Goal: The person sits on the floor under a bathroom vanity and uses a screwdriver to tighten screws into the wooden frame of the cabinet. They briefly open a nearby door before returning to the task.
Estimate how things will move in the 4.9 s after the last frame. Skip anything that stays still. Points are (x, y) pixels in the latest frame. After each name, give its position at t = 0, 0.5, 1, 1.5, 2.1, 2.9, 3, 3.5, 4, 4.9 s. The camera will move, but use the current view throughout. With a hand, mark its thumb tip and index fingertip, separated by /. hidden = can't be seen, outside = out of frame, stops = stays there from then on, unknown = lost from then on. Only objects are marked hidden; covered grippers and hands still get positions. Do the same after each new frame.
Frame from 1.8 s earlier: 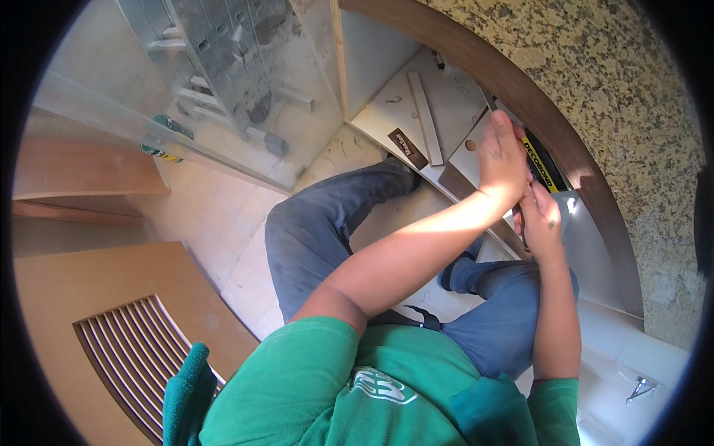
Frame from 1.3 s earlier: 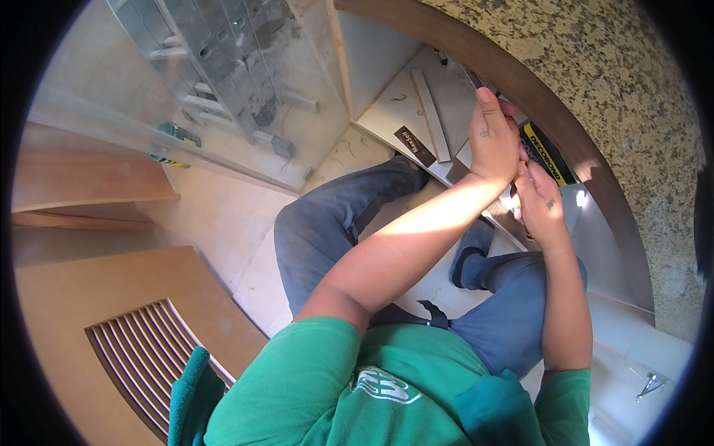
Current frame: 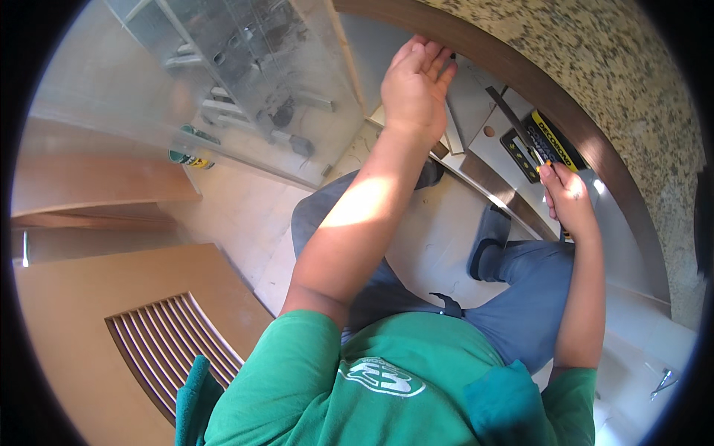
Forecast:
metal file with black and yellow handle: (532, 148) (539, 151) (536, 153) (533, 153) (534, 156) (531, 160) (532, 159) (529, 159) (529, 154) (522, 165)
left hand: (414, 46)/(423, 36) (433, 58)/(438, 49) (415, 49)/(417, 39) (402, 42)/(409, 35) (404, 36)/(408, 34) (391, 56)/(401, 55) (393, 56)/(401, 56) (443, 66)/(439, 50) (433, 86)/(443, 87) (478, 132)/(478, 125)
right hand: (542, 165)/(545, 186) (548, 166)/(551, 189) (543, 170)/(548, 189) (542, 170)/(547, 189) (542, 171)/(544, 182) (539, 176)/(546, 194) (539, 175)/(546, 191) (537, 174)/(543, 190) (540, 173)/(543, 182) (531, 192)/(541, 178)

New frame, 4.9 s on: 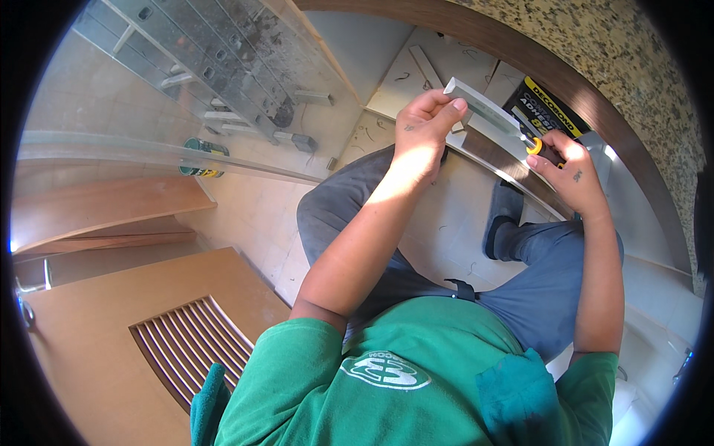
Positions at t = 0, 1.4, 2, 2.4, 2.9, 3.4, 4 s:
metal file with black and yellow handle: (517, 133) (529, 129) (553, 154) (546, 145) (559, 156) (546, 138) (540, 142)
left hand: (461, 103)/(462, 97) (423, 45)/(417, 22) (451, 53)/(466, 62) (479, 64)/(497, 50) (480, 64)/(500, 48) (526, 88)/(540, 80) (524, 85)/(542, 82)
right hand: (531, 162)/(540, 146) (537, 153)/(541, 141) (549, 165)/(546, 171) (541, 149)/(538, 150) (556, 155)/(555, 173) (550, 141)/(550, 160) (540, 135)/(542, 128)

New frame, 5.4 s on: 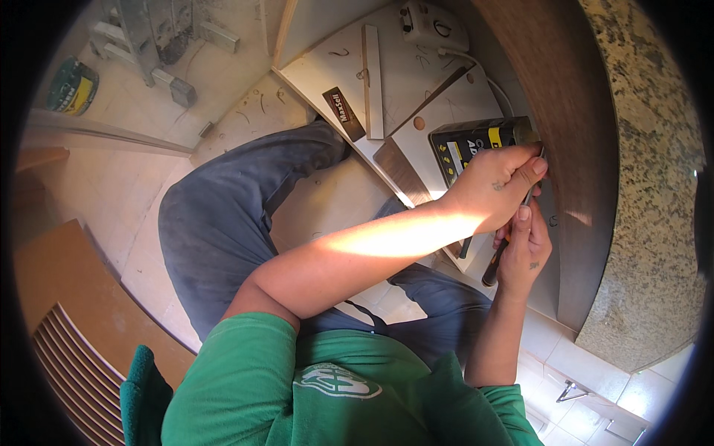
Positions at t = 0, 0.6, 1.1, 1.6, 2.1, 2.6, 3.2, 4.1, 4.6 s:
metal file with black and yellow handle: (523, 210) (519, 218) (519, 219) (512, 215) (505, 219) (502, 218) (500, 216) (494, 207) (495, 207)
left hand: (540, 162)/(540, 178) (539, 180)/(537, 176) (543, 172)/(535, 191) (533, 166)/(536, 169) (526, 159)/(525, 159) (527, 163)/(518, 170) (524, 156)/(515, 167) (522, 133)/(511, 145) (521, 130)/(509, 151)
right hand: (522, 206)/(520, 184) (521, 211)/(515, 188) (527, 207)/(516, 188) (508, 214)/(509, 188) (495, 246)/(480, 253) (492, 239)/(477, 253) (495, 243)/(476, 258) (490, 235)/(474, 239) (491, 234)/(474, 240)

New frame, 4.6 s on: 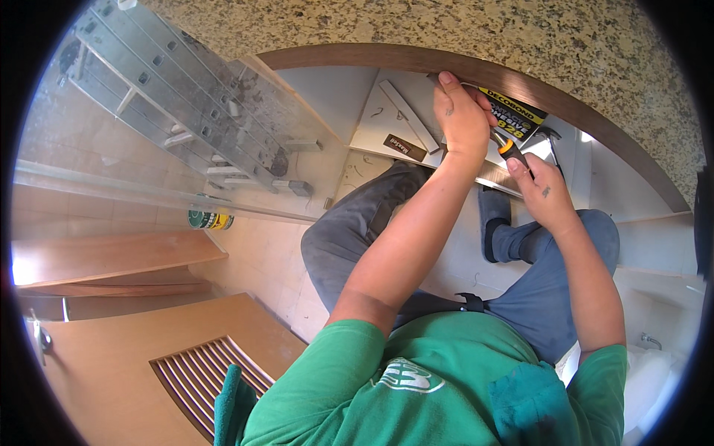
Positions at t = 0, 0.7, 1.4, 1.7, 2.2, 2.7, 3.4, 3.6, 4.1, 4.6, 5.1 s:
metal file with black and yellow handle: (495, 136) (495, 136) (495, 135) (496, 131) (498, 133) (495, 130) (495, 124) (496, 121) (493, 125) (498, 128) (502, 129)
left hand: (438, 71)/(468, 88) (438, 71)/(465, 86) (433, 69)/(464, 84) (431, 66)/(461, 78) (435, 74)/(467, 87) (431, 68)/(464, 82) (428, 64)/(462, 72) (427, 64)/(461, 72) (429, 66)/(459, 78) (441, 66)/(467, 80) (446, 64)/(472, 81)
right hand: (510, 160)/(522, 178) (510, 158)/(522, 176) (511, 157)/(523, 177) (511, 152)/(526, 173) (512, 155)/(527, 176) (512, 153)/(523, 173) (513, 145)/(529, 166) (513, 143)/(529, 163) (512, 146)/(526, 166) (515, 151)/(525, 173) (519, 150)/(526, 169)

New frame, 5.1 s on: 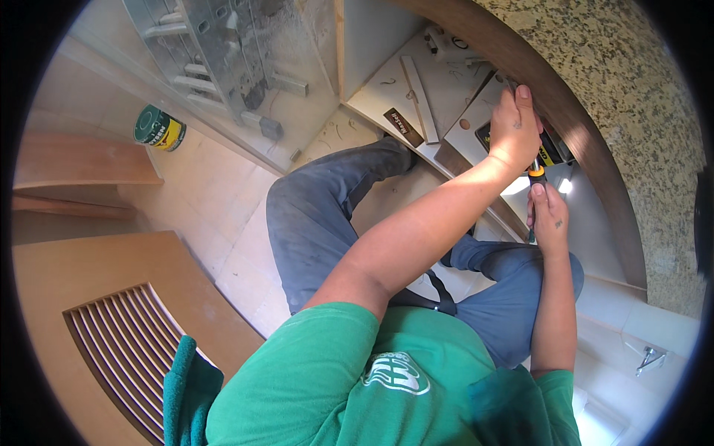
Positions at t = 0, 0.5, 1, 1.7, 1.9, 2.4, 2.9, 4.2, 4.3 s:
metal file with black and yellow handle: (533, 159) (535, 159) (537, 155) (533, 155) (534, 147) (536, 154) (533, 151) (529, 146) (528, 146)
left hand: (522, 83)/(528, 107) (522, 76)/(530, 102) (521, 73)/(530, 96) (518, 72)/(526, 97) (513, 64)/(524, 88) (518, 74)/(526, 99) (515, 67)/(525, 91) (506, 60)/(518, 87) (506, 60)/(519, 87)

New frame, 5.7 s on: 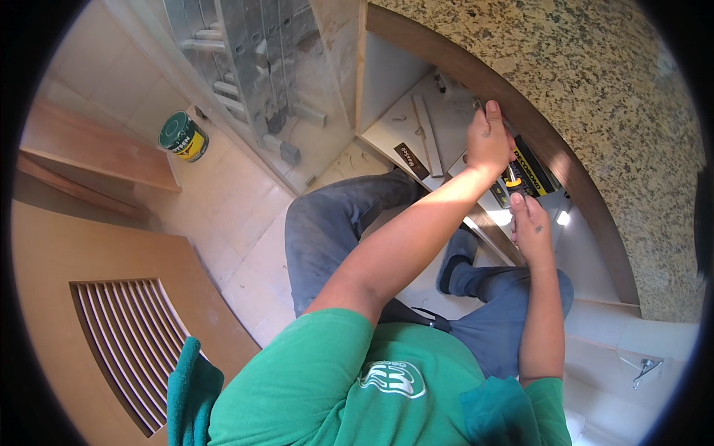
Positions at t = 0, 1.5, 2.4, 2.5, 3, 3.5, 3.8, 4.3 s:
metal file with black and yellow handle: (510, 171) (514, 187) (522, 188) (523, 188) (514, 172) (507, 165) (496, 157) (507, 194)
thin laminate shaving: hidden hidden hidden hidden (457, 103) (455, 104) (430, 139) (393, 153)
left hand: (490, 99)/(502, 122) (474, 101)/(463, 95) (452, 97)/(450, 105) (455, 107)/(454, 114) (453, 108)/(454, 117) (450, 108)/(451, 118) (426, 142)/(427, 150) (392, 164)/(391, 164)
right hand: (514, 194)/(513, 217) (524, 208)/(526, 227) (529, 210)/(529, 230) (531, 211)/(530, 231) (523, 196)/(526, 215) (516, 191)/(519, 208) (507, 185)/(515, 201) (518, 217)/(529, 233)

